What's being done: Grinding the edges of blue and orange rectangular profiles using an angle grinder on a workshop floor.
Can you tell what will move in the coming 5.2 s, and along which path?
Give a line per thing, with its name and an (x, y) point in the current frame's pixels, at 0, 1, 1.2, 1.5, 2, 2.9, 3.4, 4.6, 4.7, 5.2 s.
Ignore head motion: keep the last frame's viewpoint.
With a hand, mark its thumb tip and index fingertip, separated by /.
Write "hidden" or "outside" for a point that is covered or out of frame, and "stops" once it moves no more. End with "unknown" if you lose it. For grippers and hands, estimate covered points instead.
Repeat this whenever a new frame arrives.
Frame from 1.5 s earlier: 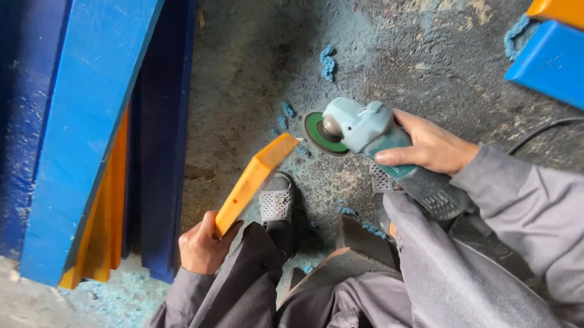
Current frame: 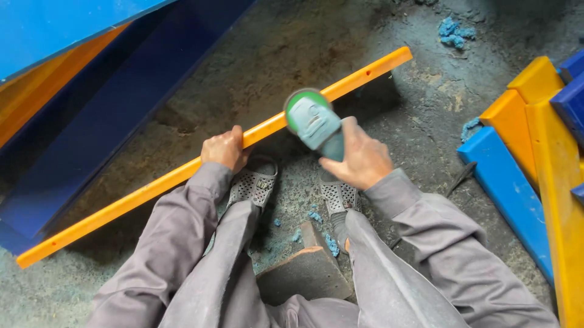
long orange rectangular profile: (217, 157) (226, 151) (222, 150) (228, 147) (232, 142) (306, 119) (438, 52) (406, 62) (413, 61) (401, 64)
teal angle grinder with green disc: (321, 129) (347, 106) (462, 65) (408, 103) (359, 101) (474, 192) (473, 202) (557, 45) (527, 64) (359, 129)
left hand: (251, 150)/(236, 142) (256, 144)/(242, 137) (257, 144)/(243, 136) (258, 142)/(242, 136) (258, 140)/(242, 133) (260, 155)/(248, 144) (432, 62)/(436, 49) (257, 146)/(254, 131) stops
right hand: (324, 160)/(346, 128) (347, 134)/(375, 102) (435, 94)/(483, 71) (391, 129)/(433, 105) (355, 131)/(385, 102) (461, 199)/(479, 190) (466, 202)/(477, 196) (529, 61)/outside (499, 79)/(553, 61) (362, 153)/(385, 122)

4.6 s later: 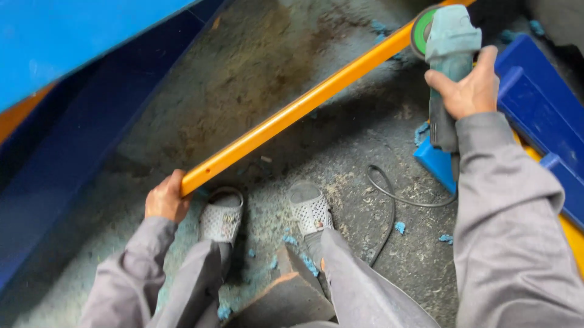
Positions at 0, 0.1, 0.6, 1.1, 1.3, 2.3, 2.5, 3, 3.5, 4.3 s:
long orange rectangular profile: (328, 88) (333, 88) (321, 92) (325, 87) (329, 84) (337, 88) (337, 86) (346, 94) (322, 88) (260, 112)
teal angle grinder with green disc: (450, 62) (426, 83) (279, 167) (463, 60) (494, 43) (319, 143) (287, 166) (461, 252) (534, 280) (272, 191)
left hand: (191, 192)/(185, 177) (190, 192)/(184, 178) (193, 191)/(187, 176) (192, 191)/(185, 176) (192, 192)/(186, 177) (194, 195)/(186, 183) (189, 198)/(182, 185) (201, 205)/(188, 187) (199, 202)/(183, 183) (195, 215)/(182, 197)
right hand: (430, 79)/(473, 60) (406, 100)/(448, 78) (286, 190)/(302, 157) (440, 83)/(491, 57) (470, 61)/(520, 39) (319, 171)/(345, 137) (289, 197)/(308, 159) (444, 283)/(497, 243) (495, 310)/(557, 277) (266, 214)/(283, 183)

